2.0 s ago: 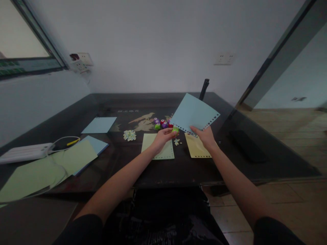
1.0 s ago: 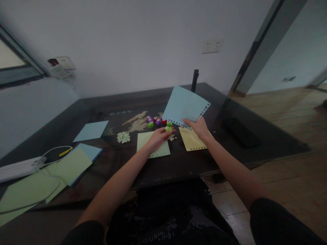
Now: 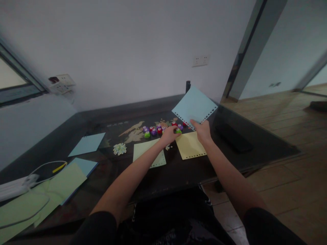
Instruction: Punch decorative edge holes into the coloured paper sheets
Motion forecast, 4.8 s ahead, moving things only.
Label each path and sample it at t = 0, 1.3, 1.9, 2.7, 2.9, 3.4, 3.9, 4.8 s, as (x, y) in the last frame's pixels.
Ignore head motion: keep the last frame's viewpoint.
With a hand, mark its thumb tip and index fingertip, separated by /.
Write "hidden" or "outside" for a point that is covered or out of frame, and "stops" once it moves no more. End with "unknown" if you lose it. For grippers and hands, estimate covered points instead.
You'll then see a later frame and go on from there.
light blue punched paper sheet: (194, 108) (177, 121) (182, 126) (194, 144) stops
left hand: (179, 134)/(179, 130) (161, 120)/(163, 121) (168, 127)/(166, 124) (180, 146)/(180, 142) (180, 146)/(180, 142) (180, 147)/(180, 143) (182, 147)/(182, 144) (195, 160)/(193, 146)
right hand: (190, 119)/(191, 117) (181, 132)/(181, 127) (191, 123)/(192, 120) (200, 139)/(198, 131) stops

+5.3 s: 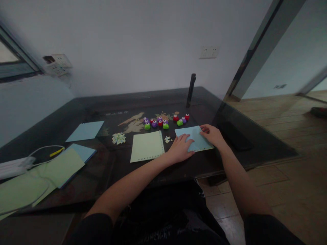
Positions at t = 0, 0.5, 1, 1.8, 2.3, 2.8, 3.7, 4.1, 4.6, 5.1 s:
light green punched paper sheet: (148, 146) (148, 146) (148, 146) (148, 146) (146, 145) (146, 141) (152, 128) (151, 129) (138, 119) (138, 119)
left hand: (194, 152)/(194, 142) (169, 136)/(172, 132) (143, 141)/(142, 134) (143, 141)/(142, 133) (142, 141)/(141, 133) (140, 134)/(135, 123) (147, 138)/(145, 144) (148, 141)/(147, 147) (143, 133)/(143, 135) (143, 133)/(144, 135)
right hand: (201, 132)/(200, 128) (195, 127)/(192, 124) (156, 136)/(156, 131) (157, 136)/(155, 131) (158, 134)/(158, 134) (157, 132)/(157, 131) (162, 121)/(163, 123) (164, 121)/(164, 123) (169, 119)/(169, 120) (167, 122)/(166, 120)

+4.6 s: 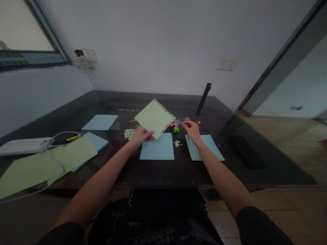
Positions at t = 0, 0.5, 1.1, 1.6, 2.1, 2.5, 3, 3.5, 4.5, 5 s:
light green punched paper sheet: (155, 119) (156, 119) (158, 118) (170, 115) (171, 115) (170, 115) (170, 115) (171, 115) (176, 118) (176, 118)
purple craft punch: hidden hidden (180, 122) (183, 134) (183, 134) (183, 133) (183, 133) (182, 133) (180, 137) (180, 137)
left hand: (154, 133)/(154, 135) (155, 133)/(156, 135) (160, 132)/(160, 133) (173, 132)/(173, 134) (172, 133)/(173, 137) (172, 132)/(172, 137) (172, 132)/(172, 137) (172, 133)/(172, 136) (174, 136)/(174, 140) (174, 136)/(174, 139)
right hand: (182, 124)/(181, 125) (177, 126)/(177, 124) (178, 125)/(179, 123) (183, 135)/(182, 130) (183, 134)/(182, 131) (183, 134)/(182, 131) (184, 134)/(182, 131) (183, 135)/(183, 131) (180, 138)/(180, 136) (180, 138)/(180, 136)

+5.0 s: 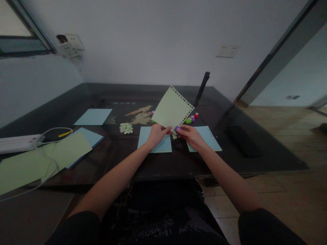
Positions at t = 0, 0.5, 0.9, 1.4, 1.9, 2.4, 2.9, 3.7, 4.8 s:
right hand: (177, 130)/(178, 128) (177, 131)/(177, 128) (176, 130)/(176, 128) (176, 131)/(176, 129) (176, 131)/(177, 128) (177, 130)/(178, 128) (177, 131)/(178, 128) (178, 129)/(176, 129) (185, 121)/(180, 130)

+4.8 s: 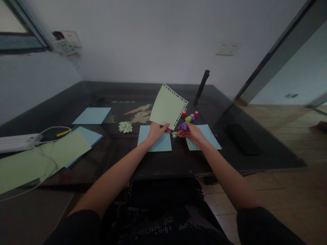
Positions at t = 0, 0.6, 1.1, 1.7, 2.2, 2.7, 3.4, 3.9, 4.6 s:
light green punched paper sheet: (168, 107) (169, 107) (168, 107) (168, 109) (168, 109) (169, 111) (181, 116) (202, 122) (202, 137)
purple craft punch: (183, 127) (180, 130) (183, 127) (194, 118) (185, 117) hidden hidden hidden (186, 119)
left hand: (169, 124)/(170, 129) (169, 124)/(170, 128) (168, 124)/(168, 129) (168, 126)/(167, 131) (168, 126)/(167, 132) (169, 126)/(168, 130) (169, 124)/(167, 120) (185, 126)/(185, 124) (188, 140)/(189, 137)
right hand: (185, 119)/(179, 129) (180, 125)/(180, 131) (184, 120)/(180, 123) (195, 113)/(191, 116) (184, 114)/(184, 117) (184, 116)/(184, 117) (192, 117)/(193, 116) (212, 125)/(214, 118) (212, 136)/(211, 132)

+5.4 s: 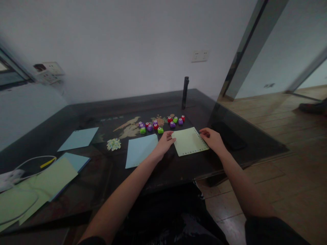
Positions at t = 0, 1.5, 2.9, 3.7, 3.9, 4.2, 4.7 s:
light green punched paper sheet: (190, 141) (181, 143) stops
light blue punched paper sheet: (142, 150) (142, 150) (140, 147) (151, 123) (157, 118) (161, 120) (162, 123)
left hand: (175, 139)/(174, 133) (138, 144)/(138, 136) unknown
right hand: (201, 135)/(200, 133) (152, 142)/(150, 137) (153, 132)/(152, 131) (160, 129)/(159, 129) (165, 123)/(165, 123) (169, 125)/(168, 125) (169, 130)/(168, 126)

